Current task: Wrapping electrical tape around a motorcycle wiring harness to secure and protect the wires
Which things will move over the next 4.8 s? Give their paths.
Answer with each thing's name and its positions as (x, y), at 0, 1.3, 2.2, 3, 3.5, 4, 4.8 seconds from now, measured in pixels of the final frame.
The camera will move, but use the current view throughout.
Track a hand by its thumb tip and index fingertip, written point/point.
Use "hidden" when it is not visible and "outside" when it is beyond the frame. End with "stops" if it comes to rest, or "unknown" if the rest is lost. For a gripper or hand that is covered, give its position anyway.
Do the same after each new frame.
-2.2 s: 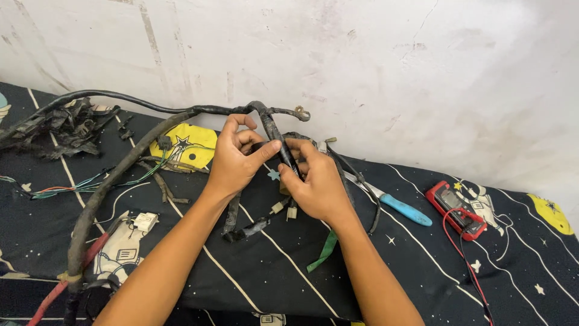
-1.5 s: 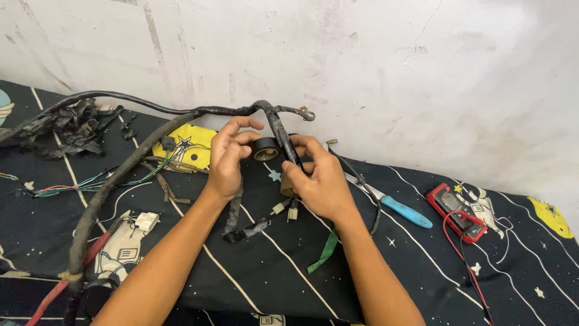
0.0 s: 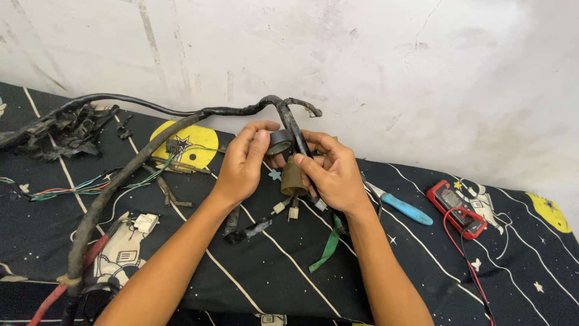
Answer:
roll of black electrical tape: (279, 142) (289, 139) (292, 125) (301, 126) (302, 129) (307, 128) (307, 125)
left hand: (264, 132)/(281, 129) (284, 153)/(287, 135) (293, 143)/(274, 133) (294, 141)/(276, 98) (295, 138)/(265, 104) (282, 130)/(271, 99) (291, 142)/(270, 101)
right hand: (298, 157)/(298, 136) (296, 159)/(300, 132) (294, 161)/(298, 133) (290, 163)/(291, 138) (289, 152)/(305, 109) (304, 141)/(317, 112) (306, 135)/(317, 114)

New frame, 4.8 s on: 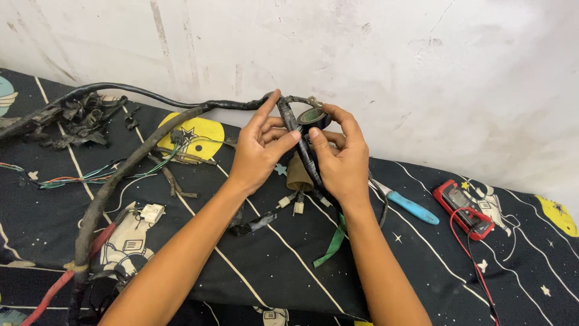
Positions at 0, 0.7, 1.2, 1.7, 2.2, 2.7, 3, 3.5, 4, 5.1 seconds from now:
roll of black electrical tape: (314, 119) (310, 122) (307, 128) (305, 127) (302, 128) (285, 132) (276, 134) (268, 135) (269, 138) (303, 113)
left hand: (298, 136)/(277, 94) (293, 143)/(275, 86) (298, 137)/(277, 78) (293, 139)/(271, 83) (297, 140)/(276, 79) (279, 142)/(280, 93) (274, 140)/(269, 92) (269, 130)/(264, 104) (271, 125)/(260, 106) (289, 125)/(274, 109)
right hand: (313, 129)/(325, 107) (312, 130)/(323, 111) (295, 158)/(314, 119) (295, 161)/(302, 123) (294, 166)/(298, 124) (292, 166)/(296, 130) (295, 161)/(299, 128) (296, 158)/(296, 121) (296, 159)/(304, 127) (298, 154)/(321, 94)

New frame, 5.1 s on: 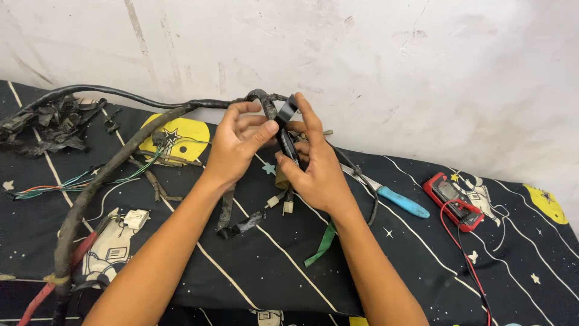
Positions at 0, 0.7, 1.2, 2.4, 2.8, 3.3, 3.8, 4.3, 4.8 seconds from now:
black motorcycle wiring harness: (271, 112) (272, 123) (269, 116) (270, 115) (268, 115) (266, 114) (277, 131) (280, 130) (281, 128)
roll of black electrical tape: (287, 111) (292, 114) (299, 114) hidden (255, 132) (249, 128) (260, 119) (272, 110) (272, 108)
left hand: (273, 125)/(258, 108) (266, 110)/(273, 112) (270, 125)/(272, 107) (275, 124)/(272, 105) (242, 109)/(245, 103) (245, 117)/(234, 102) (254, 123)/(248, 83) (260, 125)/(255, 88) (263, 113)/(272, 110)
right hand: (283, 154)/(303, 91) (286, 140)/(287, 98) (294, 115)/(298, 106) (289, 128)/(291, 119) (278, 147)/(280, 119) (272, 146)/(278, 117) (275, 147)/(289, 117) (261, 133)/(276, 87) (260, 134)/(271, 89)

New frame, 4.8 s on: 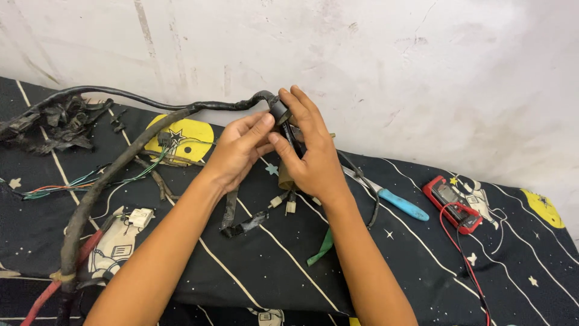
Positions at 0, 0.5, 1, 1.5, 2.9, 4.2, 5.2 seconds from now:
black motorcycle wiring harness: (287, 129) (282, 125) (279, 115) (278, 114) (278, 115) (275, 116) (283, 125)
roll of black electrical tape: (280, 110) (292, 107) (300, 107) (304, 108) hidden (250, 123) (281, 105)
left hand: (270, 115)/(277, 112) (279, 113)/(284, 117) (279, 127)/(282, 115) (281, 127)/(281, 111) (276, 126)/(271, 120) (277, 127)/(247, 124) (258, 137)/(248, 102)
right hand: (268, 136)/(280, 92) (286, 118)/(296, 94) (299, 114)/(307, 93) (305, 114)/(311, 98) (277, 142)/(285, 116) (281, 145)/(286, 104) (267, 136)/(290, 89)

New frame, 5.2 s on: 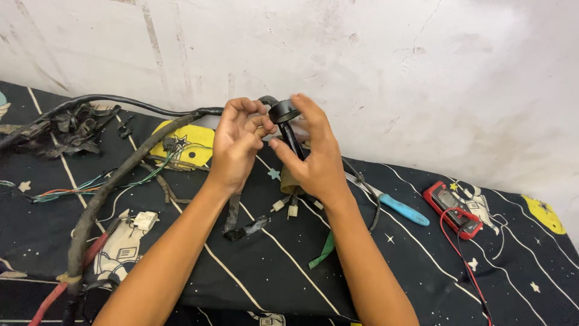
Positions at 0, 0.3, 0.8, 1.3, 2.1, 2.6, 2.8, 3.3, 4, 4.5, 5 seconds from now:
black motorcycle wiring harness: (286, 130) (273, 124) (276, 124) (273, 109) (281, 122) (282, 123) (282, 123) (281, 122) (280, 122) (280, 121) (285, 126)
roll of black electrical tape: (284, 111) (284, 112) (290, 110) (294, 111) (301, 111) (296, 113) (293, 121) (281, 123) (263, 126) (258, 124) (263, 119)
left hand: (262, 143)/(253, 109) (252, 133)/(248, 111) (271, 125)/(273, 112) (279, 124)/(281, 115) (276, 125)/(278, 115) (278, 126)/(278, 111) (279, 124)/(275, 109) (278, 127)/(278, 117) (283, 127)/(271, 126) (279, 129)/(260, 119) (278, 130)/(260, 106)
right hand: (270, 141)/(293, 96) (280, 127)/(287, 96) (284, 117)/(296, 95) (281, 113)/(297, 97) (301, 114)/(311, 101) (297, 117)/(306, 125) (292, 119)/(302, 130) (290, 120)/(296, 138) (279, 141)/(285, 130) (282, 139)/(291, 120) (284, 139)/(291, 105)

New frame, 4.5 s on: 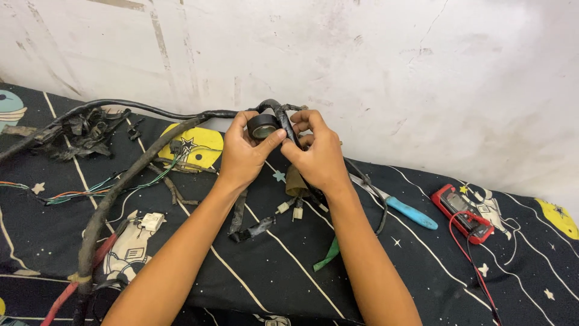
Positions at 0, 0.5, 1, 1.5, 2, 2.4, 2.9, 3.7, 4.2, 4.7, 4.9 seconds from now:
roll of black electrical tape: (262, 126) (267, 121) (285, 112) (306, 106) (302, 112) (311, 112) (303, 118) (301, 121) (299, 122) (308, 117) (312, 115)
blue-handled knife: (394, 202) (394, 202) (394, 202) (394, 202) (394, 202) (394, 202) (394, 202) (394, 202) (384, 198) (408, 150) (382, 149)
left hand: (283, 131)/(265, 121) (282, 132)/(264, 108) (272, 149)/(266, 101) (271, 116)/(281, 115) (282, 118)/(289, 118) (285, 119)/(289, 118) (281, 125)/(281, 125) (290, 127)/(290, 118) (298, 137)/(293, 116) (306, 131)/(307, 121) (311, 129)/(310, 133)
right hand: (286, 141)/(295, 122) (287, 140)/(295, 107) (270, 133)/(294, 89) (300, 114)/(318, 90) (298, 120)/(316, 98) (297, 118)/(322, 100) (295, 119)/(311, 108) (385, 166)/(382, 163) (393, 207)/(392, 193) (407, 161)/(401, 161) (382, 157)/(375, 137)

